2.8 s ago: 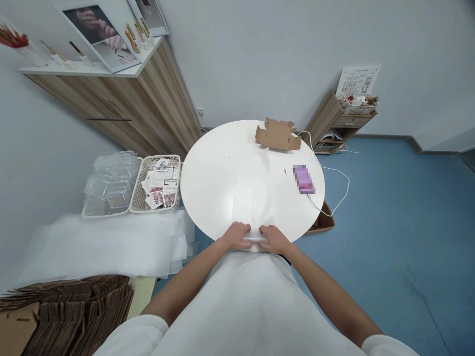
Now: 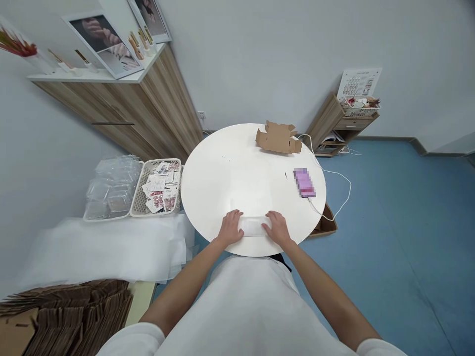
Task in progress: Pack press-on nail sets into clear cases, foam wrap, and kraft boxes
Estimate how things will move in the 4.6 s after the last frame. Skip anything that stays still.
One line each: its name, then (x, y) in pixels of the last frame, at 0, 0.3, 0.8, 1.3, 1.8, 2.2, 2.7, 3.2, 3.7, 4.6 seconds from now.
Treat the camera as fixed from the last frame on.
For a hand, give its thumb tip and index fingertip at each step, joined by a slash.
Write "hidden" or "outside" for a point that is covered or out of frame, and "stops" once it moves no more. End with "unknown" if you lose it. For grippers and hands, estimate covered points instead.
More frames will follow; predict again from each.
left hand: (241, 231)/(243, 215) (246, 239)/(251, 225) (245, 224)/(244, 224) (232, 223)/(235, 210) (246, 243)/(250, 228) (245, 222)/(243, 223) (235, 222)/(240, 209) (245, 230)/(251, 220) (252, 231)/(257, 220) (243, 234)/(230, 223)
right hand: (265, 225)/(265, 216) (258, 240)/(255, 227) (260, 224)/(259, 225) (274, 216)/(279, 208) (259, 243)/(257, 230) (260, 221)/(262, 224) (270, 216)/(277, 206) (262, 219)/(264, 212) (265, 220)/(264, 215) (259, 227)/(256, 211)

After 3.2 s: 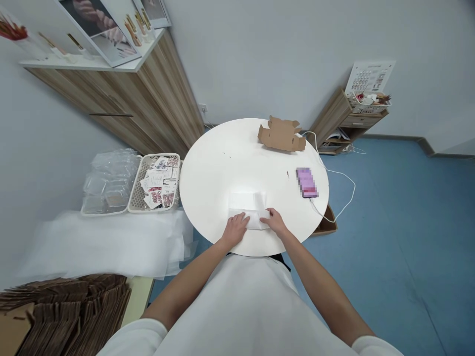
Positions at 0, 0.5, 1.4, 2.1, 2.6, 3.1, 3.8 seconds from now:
left hand: (244, 229)/(250, 219) (251, 230)/(256, 219) (242, 232)/(229, 221) (247, 226)/(248, 223) (245, 230)/(245, 219) (243, 236)/(248, 219) (244, 220)/(243, 223)
right hand: (262, 218)/(264, 210) (265, 219)/(264, 214) (258, 226)/(256, 210) (249, 229)/(248, 213) (252, 221)/(250, 214) (251, 235)/(244, 218) (253, 219)/(251, 220)

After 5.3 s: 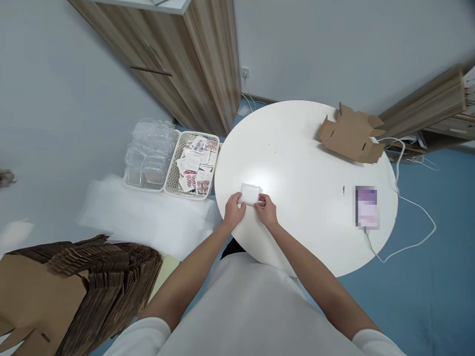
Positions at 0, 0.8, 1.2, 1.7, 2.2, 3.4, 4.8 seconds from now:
white foam wrap sheet: (250, 194) (235, 166) stops
kraft cardboard mailer box: (33, 302) (33, 302) (33, 302) (33, 302) (28, 311) outside (286, 233)
left hand: (243, 204)/(243, 194) (232, 183)/(231, 169) (234, 205)/(233, 193) (172, 279)/(172, 266) (51, 342)/(48, 331) outside (255, 239)/(254, 231)
right hand: (257, 205)/(259, 196) (239, 175)/(246, 166) (250, 202)/(253, 192) (204, 246)/(202, 243) (92, 292)/(76, 295) (22, 325)/(50, 271) (327, 251)/(323, 236)

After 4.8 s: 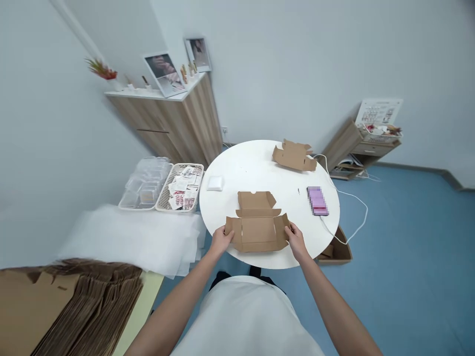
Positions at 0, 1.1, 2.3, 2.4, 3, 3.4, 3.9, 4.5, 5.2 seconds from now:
kraft cardboard mailer box: (257, 223) (265, 217) (270, 222) (271, 222) (267, 221) stops
left hand: (233, 233)/(233, 229) (249, 241)/(255, 242) (266, 249)/(269, 222) (265, 247)/(260, 219) (252, 236)/(250, 227) (250, 231)/(248, 228) (250, 232)/(248, 225) (257, 249)/(254, 218) (264, 250)/(256, 220)
right hand: (287, 228)/(284, 220) (281, 217)/(280, 206) (285, 249)/(278, 223) (286, 248)/(278, 223) (282, 246)/(275, 223) (276, 253)/(271, 223) (276, 252)/(271, 224) (286, 240)/(289, 220) (284, 238)/(283, 229)

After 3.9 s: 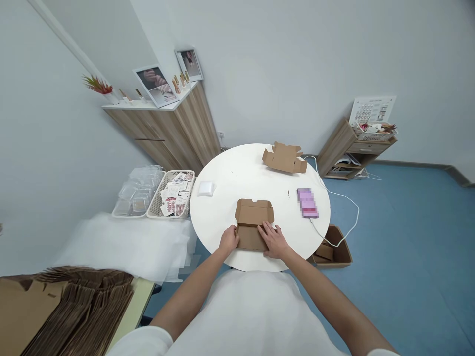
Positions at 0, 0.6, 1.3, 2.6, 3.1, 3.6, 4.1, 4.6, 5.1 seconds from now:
white foam wrap sheet: (206, 188) (206, 188) (206, 188) (206, 188) (206, 188) (206, 188) (207, 193) (225, 211) (263, 218)
kraft cardboard mailer box: (253, 224) (255, 225) (254, 224) (261, 215) (261, 210) stops
left hand: (238, 237)/(236, 229) (244, 253)/(242, 223) (251, 255)/(244, 224) (247, 234)/(246, 227) (243, 230)/(240, 224) (202, 195)/(196, 192) (207, 201)/(205, 195) (223, 217)/(226, 216) (254, 222)/(253, 215)
right hand: (264, 256)/(258, 228) (273, 244)/(277, 223) (270, 242)/(271, 232) (278, 229)/(277, 227) (281, 221)/(285, 217) (218, 196)/(222, 194) (214, 196)/(219, 193) (237, 217)/(240, 213) (270, 224)/(272, 214)

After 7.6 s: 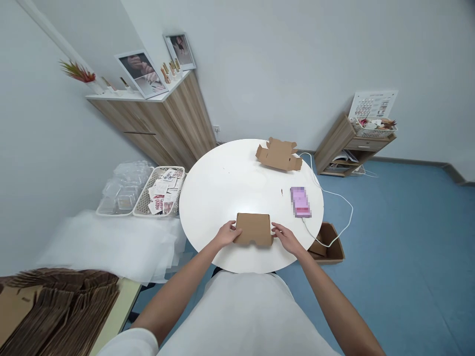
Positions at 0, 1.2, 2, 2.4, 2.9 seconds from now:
kraft cardboard mailer box: (253, 229) (255, 221) stops
left hand: (241, 231)/(236, 224) (245, 222)/(241, 218) (245, 221)/(244, 215) (239, 214)/(242, 214) (240, 222)/(240, 216)
right hand: (277, 234)/(271, 224) (269, 217)/(270, 221) (268, 209)/(273, 219) (269, 213)/(268, 217) (271, 221)/(269, 212)

